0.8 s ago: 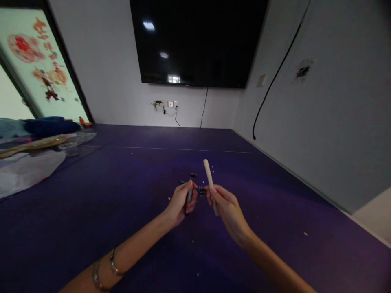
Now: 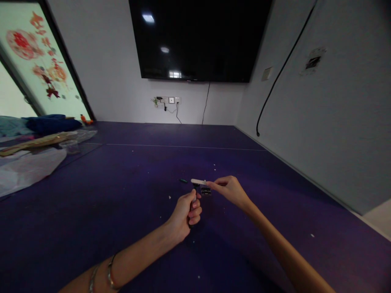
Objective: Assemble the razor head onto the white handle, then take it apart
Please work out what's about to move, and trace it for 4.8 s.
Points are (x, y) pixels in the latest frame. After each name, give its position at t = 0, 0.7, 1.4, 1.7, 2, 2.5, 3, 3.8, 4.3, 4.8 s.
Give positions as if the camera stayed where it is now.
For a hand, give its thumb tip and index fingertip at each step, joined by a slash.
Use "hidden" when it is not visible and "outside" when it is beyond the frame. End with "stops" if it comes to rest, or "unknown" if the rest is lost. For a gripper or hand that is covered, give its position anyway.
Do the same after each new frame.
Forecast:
white toothbrush: (208, 184) (209, 184) (209, 185) (209, 185) (211, 186) (211, 186) (213, 185) (223, 187) stops
right hand: (211, 182)/(214, 192) (211, 182)/(215, 192) (211, 183)/(213, 192) (210, 183)/(213, 192) (210, 183)/(214, 193) (211, 183)/(214, 192) (213, 183)/(216, 192) (220, 185)/(220, 190) (220, 186)/(221, 192) (222, 184)/(224, 192)

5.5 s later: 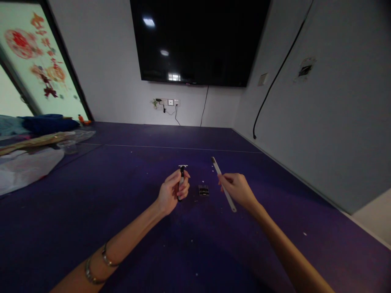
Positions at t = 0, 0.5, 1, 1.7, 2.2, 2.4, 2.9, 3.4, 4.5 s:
white toothbrush: (224, 184) (195, 207) stops
black and grey razor handle: (181, 181) (184, 185) (185, 186) (186, 189) (186, 190) (186, 191) (194, 194) stops
left hand: (183, 174)/(188, 177) (186, 176)/(191, 180) (186, 177)/(191, 181) (188, 180)/(192, 185) (189, 182)/(192, 187) (188, 182)/(192, 187) (201, 195)/(201, 192) (202, 198)/(201, 194) (203, 198)/(201, 195)
right hand: (218, 175)/(219, 187) (198, 198)/(200, 201) (197, 193)/(202, 197) (206, 190)/(203, 190) (208, 183)/(203, 182) (209, 183)/(203, 181) (210, 179)/(203, 177) (208, 182)/(199, 181) (208, 184)/(199, 183)

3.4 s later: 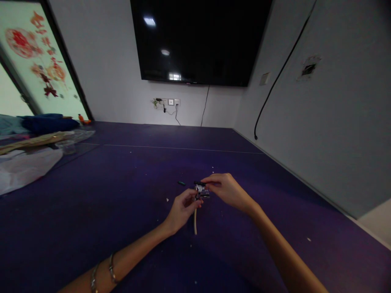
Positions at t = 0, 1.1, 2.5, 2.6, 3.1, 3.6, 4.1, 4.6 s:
black and grey razor handle: (195, 198) (195, 198) (195, 199) (195, 199) (191, 194) (185, 189) (187, 191) (189, 199)
dark razor head cartridge: (200, 183) (199, 184) (200, 186) (200, 186) (192, 178) (183, 172) (185, 174) (188, 187)
left hand: (202, 201)/(201, 197) (203, 201)/(201, 198) (203, 204)/(201, 199) (204, 204)/(201, 199) (198, 193)/(197, 191) (192, 185)/(188, 184) (186, 178)/(186, 183) (161, 163)/(167, 173)
right hand: (209, 185)/(198, 183) (208, 186)/(199, 186) (209, 188)/(200, 190) (209, 187)/(200, 189) (207, 182)/(202, 177) (184, 206)/(190, 206) (186, 203)/(188, 207) (189, 206)/(193, 215)

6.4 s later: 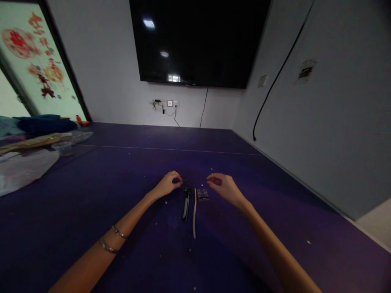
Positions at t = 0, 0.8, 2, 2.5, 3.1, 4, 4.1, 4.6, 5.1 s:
razor head cartridge with green strip: (182, 183) (194, 185) (204, 191) stops
left hand: (182, 183)/(182, 183) (191, 186)/(192, 190) (190, 187)/(192, 188) (190, 188)/(192, 189) (191, 191)/(193, 190) (201, 199)/(204, 189) stops
right hand: (208, 182)/(206, 181) (201, 187)/(194, 184) (208, 193)/(204, 192) stops

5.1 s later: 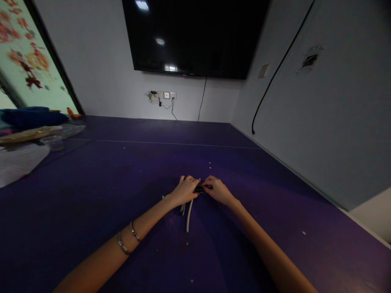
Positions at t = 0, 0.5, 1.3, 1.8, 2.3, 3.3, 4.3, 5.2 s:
white toothbrush: (190, 209) (190, 209) (190, 209) (190, 209) (190, 209) (193, 204) (255, 203) (275, 201)
black and grey razor handle: (183, 208) (183, 208) (185, 193) (195, 183) (225, 181) (262, 200) hidden (259, 196)
dark razor head cartridge: hidden hidden (186, 177) (196, 169) (220, 163) (249, 183) hidden (250, 183)
left hand: (199, 193)/(201, 184) (188, 185)/(184, 185) (187, 191)/(184, 195) (195, 187)/(191, 191) (195, 202)/(189, 202) (192, 197)/(187, 201) (214, 199)/(208, 196) (201, 192)/(200, 181)
right hand: (205, 187)/(200, 187) (210, 181)/(205, 180) (204, 179)/(201, 176) (194, 182)/(193, 181) (222, 175)/(218, 174) (256, 191)/(252, 189) (241, 181)/(238, 178) (265, 190)/(263, 191)

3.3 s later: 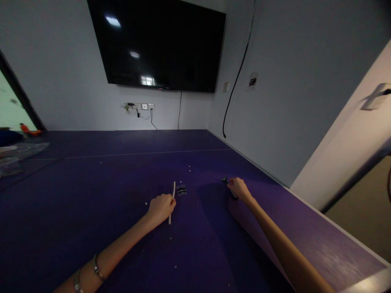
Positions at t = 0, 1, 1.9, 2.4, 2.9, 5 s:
white toothbrush: (172, 202) (214, 188) (239, 189) stops
clear plastic razor cartridge case: (181, 190) (181, 190) (181, 190) (180, 190) (200, 194) (242, 186)
left hand: (174, 199)/(171, 205) (192, 196)/(188, 195) (182, 194)/(181, 184) (180, 193)/(180, 187) (197, 201)/(198, 188) (171, 196)/(173, 191)
right hand: (228, 185)/(225, 184) (212, 177)/(211, 175) (236, 183)/(234, 185) (234, 181)/(233, 181) (212, 200)/(206, 181) unknown

